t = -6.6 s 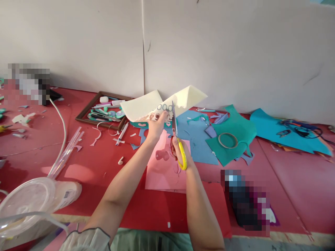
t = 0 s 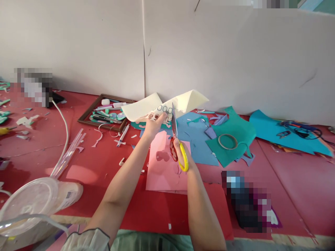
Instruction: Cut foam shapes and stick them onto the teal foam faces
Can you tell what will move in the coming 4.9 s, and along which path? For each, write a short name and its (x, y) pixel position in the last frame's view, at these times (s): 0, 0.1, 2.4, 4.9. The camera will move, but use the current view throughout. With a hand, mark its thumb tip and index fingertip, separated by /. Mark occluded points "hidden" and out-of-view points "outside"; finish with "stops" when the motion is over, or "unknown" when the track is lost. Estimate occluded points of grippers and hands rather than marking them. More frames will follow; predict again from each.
right hand: (173, 139)/(173, 149) (173, 139)/(173, 150) (179, 144)/(181, 154) (173, 144)/(177, 152)

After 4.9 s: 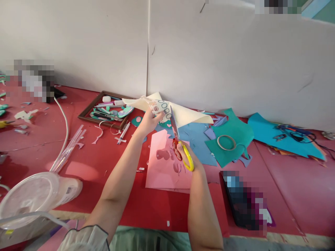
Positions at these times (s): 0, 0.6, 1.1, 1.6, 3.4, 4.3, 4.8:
scissors with yellow and red handles: (178, 141) (178, 141) (177, 141) (176, 141) (187, 154) (173, 145) (173, 146)
pale yellow foam sheet with drawn circles: (166, 109) (166, 110) (165, 110) (166, 110) (204, 135) (196, 138) (195, 137)
left hand: (167, 112)/(162, 114) (166, 113)/(160, 116) (165, 114)/(160, 116) (165, 114)/(159, 116) (180, 125)/(180, 123) (162, 133)/(160, 134) (157, 137)/(158, 137)

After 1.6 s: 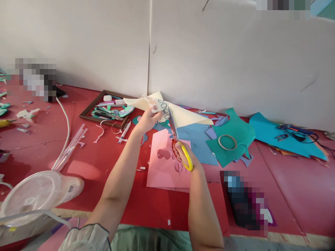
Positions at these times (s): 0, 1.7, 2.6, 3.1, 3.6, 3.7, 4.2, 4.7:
scissors with yellow and red handles: (177, 140) (188, 154) (174, 144) stops
pale yellow foam sheet with drawn circles: (167, 109) (205, 135) (197, 137) stops
left hand: (166, 113)/(160, 115) (182, 124)/(181, 123) (163, 133)/(161, 133) (158, 136)/(159, 137) (158, 137)/(159, 140) (160, 137)/(159, 137) stops
right hand: (174, 142)/(177, 151) (176, 158)/(171, 178) (168, 140)/(166, 152) (168, 140)/(167, 151) stops

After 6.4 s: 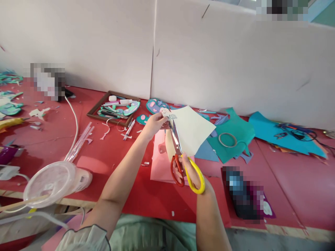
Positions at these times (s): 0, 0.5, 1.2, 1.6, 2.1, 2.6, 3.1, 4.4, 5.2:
scissors with yellow and red handles: (180, 154) (179, 152) (177, 151) (177, 150) (178, 146) (178, 146) (178, 145) (179, 143) (179, 143)
right hand: (184, 152)/(175, 168) (184, 149)/(177, 166) (178, 149)/(176, 164) (177, 146)/(175, 162) (179, 143)/(175, 159) (176, 142)/(176, 160) (174, 142)/(176, 160) (178, 140)/(176, 157) (176, 141)/(178, 158)

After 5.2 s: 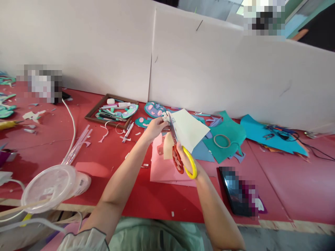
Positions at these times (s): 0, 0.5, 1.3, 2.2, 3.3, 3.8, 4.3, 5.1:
left hand: (169, 124)/(171, 123) (169, 123)/(170, 125) (167, 123)/(168, 124) (164, 122)/(164, 125) (164, 122)/(165, 125) (164, 123)/(164, 126) stops

